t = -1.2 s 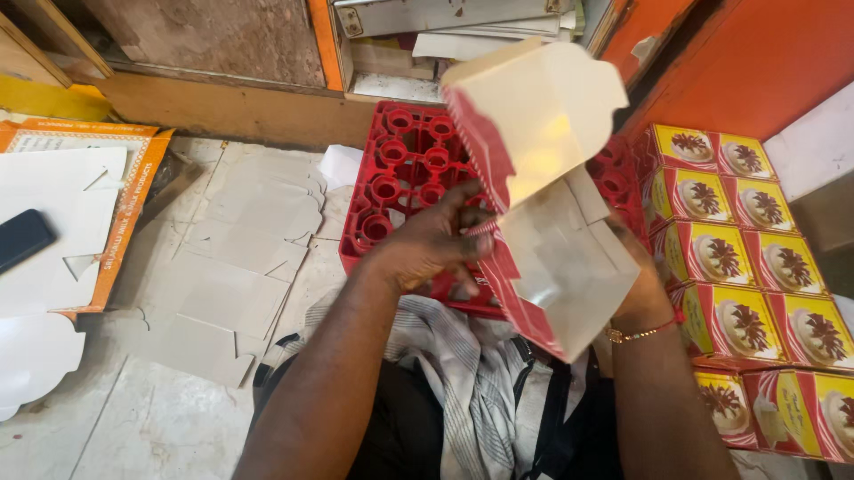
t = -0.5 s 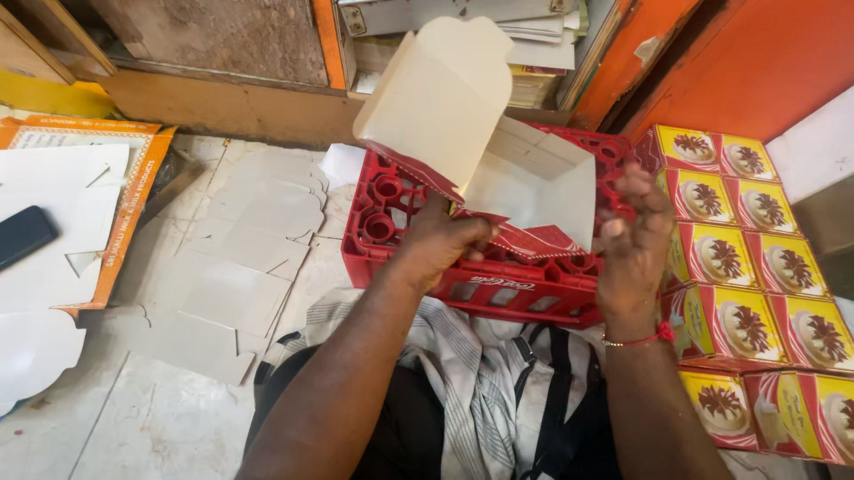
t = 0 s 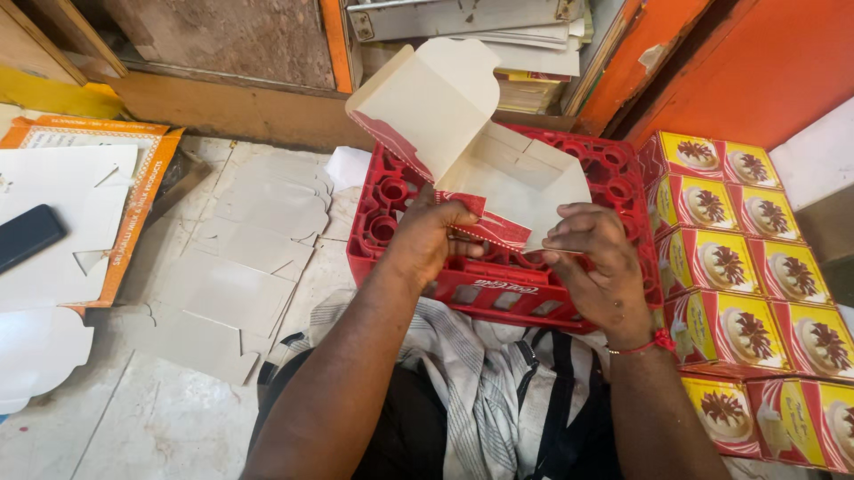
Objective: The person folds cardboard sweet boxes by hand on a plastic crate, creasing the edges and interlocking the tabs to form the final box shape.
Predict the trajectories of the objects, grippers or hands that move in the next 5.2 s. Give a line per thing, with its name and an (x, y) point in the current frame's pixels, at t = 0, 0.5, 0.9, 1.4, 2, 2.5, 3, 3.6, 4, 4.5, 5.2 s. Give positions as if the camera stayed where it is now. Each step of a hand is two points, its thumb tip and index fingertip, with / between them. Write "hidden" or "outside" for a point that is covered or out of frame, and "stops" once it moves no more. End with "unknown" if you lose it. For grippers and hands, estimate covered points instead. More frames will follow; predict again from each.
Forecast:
red and yellow cardboard sweet box: (480, 171) (513, 173) (509, 166) (524, 175) (537, 172) (517, 198) (544, 222) (555, 225) (564, 222) (571, 220) (539, 247)
left hand: (467, 213)/(466, 183) (498, 236)/(493, 180) (501, 226)/(485, 182) (527, 215)/(484, 173) (524, 229)/(521, 171) (486, 196)/(468, 158) (511, 214)/(504, 168) (517, 215)/(525, 189) (527, 214)/(528, 185) (526, 224)/(528, 175) (487, 196)/(507, 188)
right hand: (540, 252)/(548, 244) (541, 241)/(556, 231) (547, 239)/(598, 204) (550, 221)/(566, 198) (541, 237)/(606, 191) (535, 254)/(579, 202) (580, 239)/(573, 175) (589, 244)/(593, 177) (599, 245)/(609, 177) (603, 241)/(602, 170) (606, 248)/(595, 227)

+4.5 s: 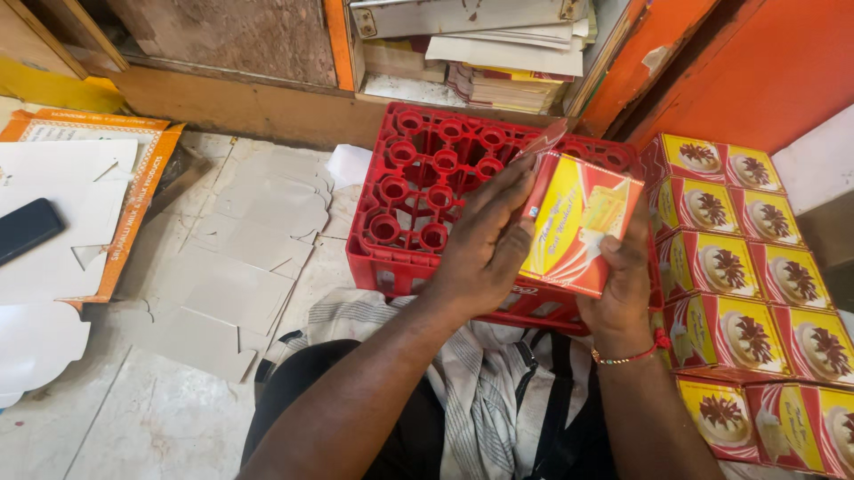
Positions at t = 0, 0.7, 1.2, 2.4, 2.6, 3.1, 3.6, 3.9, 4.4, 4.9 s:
red and yellow cardboard sweet box: (576, 221) (543, 247) (535, 259) (521, 232) (522, 237) (522, 225) (514, 218) (528, 221) (521, 207) (529, 206)
left hand: (531, 224)/(534, 175) (493, 196)/(512, 187) (513, 250)/(522, 177) (523, 228)/(505, 168) (506, 245)/(519, 177) (526, 263)/(542, 191) (545, 245)/(530, 188) (505, 215)/(491, 190) (497, 221)/(493, 200) (498, 224)/(502, 203)
right hand: (610, 242)/(609, 171) (611, 249)/(600, 228) (582, 248)/(567, 211) (528, 264)/(575, 197) (521, 266)/(552, 201) (536, 265)/(600, 193) (541, 276)/(574, 198) (566, 238)/(553, 204) (552, 239)/(548, 210) (536, 250)/(546, 218)

